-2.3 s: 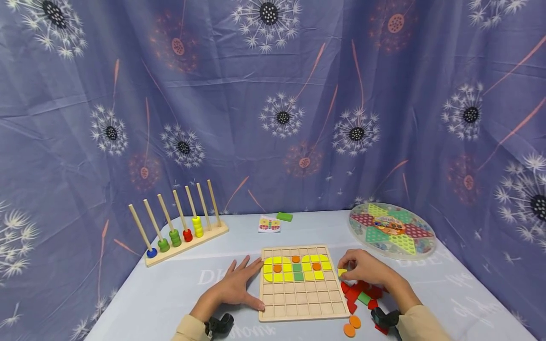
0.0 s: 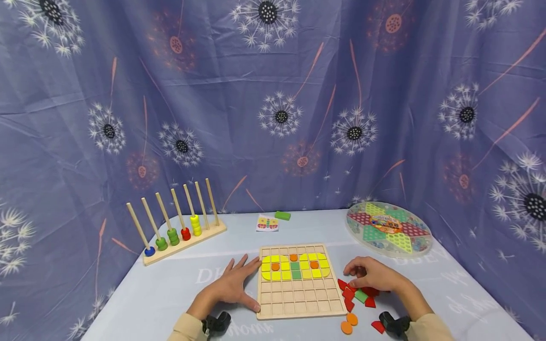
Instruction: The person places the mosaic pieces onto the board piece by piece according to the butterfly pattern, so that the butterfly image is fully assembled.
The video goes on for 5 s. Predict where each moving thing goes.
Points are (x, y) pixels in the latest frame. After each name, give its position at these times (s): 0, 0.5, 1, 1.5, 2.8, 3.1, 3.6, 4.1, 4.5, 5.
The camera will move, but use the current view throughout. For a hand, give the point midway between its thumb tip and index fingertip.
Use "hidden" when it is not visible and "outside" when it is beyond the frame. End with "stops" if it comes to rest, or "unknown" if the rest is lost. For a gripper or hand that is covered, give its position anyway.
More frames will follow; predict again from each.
red quarter-circle tile: (342, 284) (340, 281) (343, 279) (344, 275) (284, 275) (271, 279) (266, 286) stops
right hand: (349, 282) (341, 283) (343, 282) (344, 279) (283, 280) (271, 284) (265, 290) (265, 292) (278, 286) (317, 276)

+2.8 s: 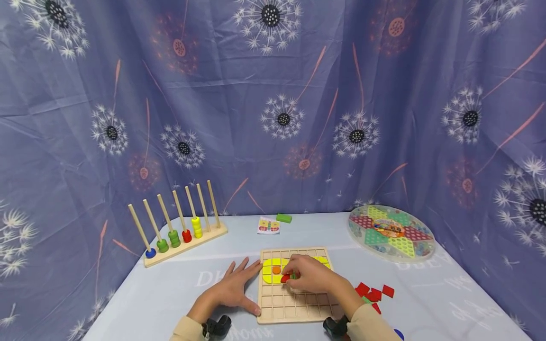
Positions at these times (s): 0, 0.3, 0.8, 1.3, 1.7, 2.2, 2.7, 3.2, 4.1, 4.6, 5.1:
red quarter-circle tile: (285, 278) (272, 283) (267, 289) stops
red square tile: (362, 289) (362, 289) (362, 289) (362, 289) (362, 289) (359, 288) (356, 288) (353, 287) (335, 276) (308, 279) (288, 283)
right hand: (285, 284) (272, 287) (266, 294) (266, 296) (279, 290) (318, 280) (348, 290) (353, 289) (335, 281) (307, 284) (288, 288)

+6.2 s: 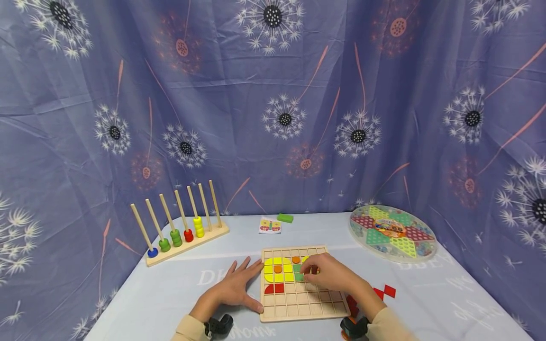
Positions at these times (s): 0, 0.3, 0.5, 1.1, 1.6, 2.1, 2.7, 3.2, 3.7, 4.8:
red square tile: (352, 300) (352, 300) (352, 300) (357, 291) (353, 286) (335, 278) (298, 281) (292, 288) stops
right hand: (303, 280) (330, 282) (344, 292) (354, 288) (354, 291) (335, 283) (297, 287) (291, 291) (335, 279) (363, 295)

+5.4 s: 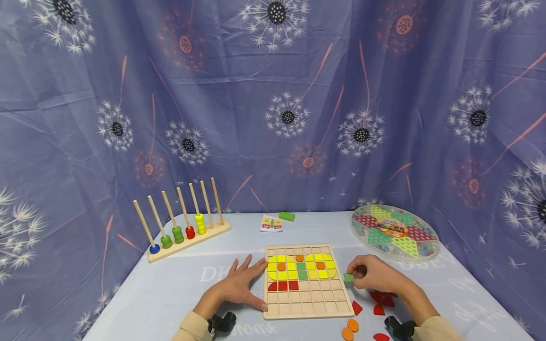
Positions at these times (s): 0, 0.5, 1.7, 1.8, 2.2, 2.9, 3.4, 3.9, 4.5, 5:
green square tile: (349, 278) (316, 280) (304, 285) stops
red square tile: hidden hidden hidden hidden hidden (382, 289) (374, 283) (333, 281) (314, 284) (315, 284)
right hand: (352, 284) (318, 285) (321, 287) (329, 287) (357, 283) (381, 290) (375, 289) (335, 286) (314, 290) (335, 287)

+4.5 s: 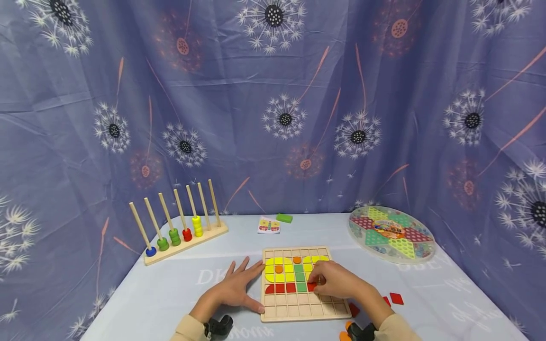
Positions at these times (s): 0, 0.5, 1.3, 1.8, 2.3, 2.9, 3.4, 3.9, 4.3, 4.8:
red square tile: (397, 298) (397, 298) (397, 298) (391, 292) (359, 282) (325, 284) stops
right hand: (312, 292) (333, 289) (392, 297) (393, 299) (359, 287) (325, 290) (334, 284) (369, 297) (375, 302) (368, 300)

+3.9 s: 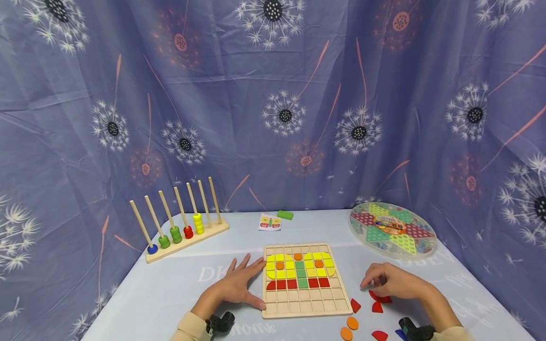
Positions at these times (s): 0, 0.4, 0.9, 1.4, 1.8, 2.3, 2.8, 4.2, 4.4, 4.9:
red quarter-circle tile: (375, 296) (371, 296) (367, 293) (368, 286) (368, 286) (342, 276) (334, 281) stops
right hand: (370, 293) (376, 298) (369, 296) (371, 291) (368, 292) (342, 283) (332, 286) (358, 309) stops

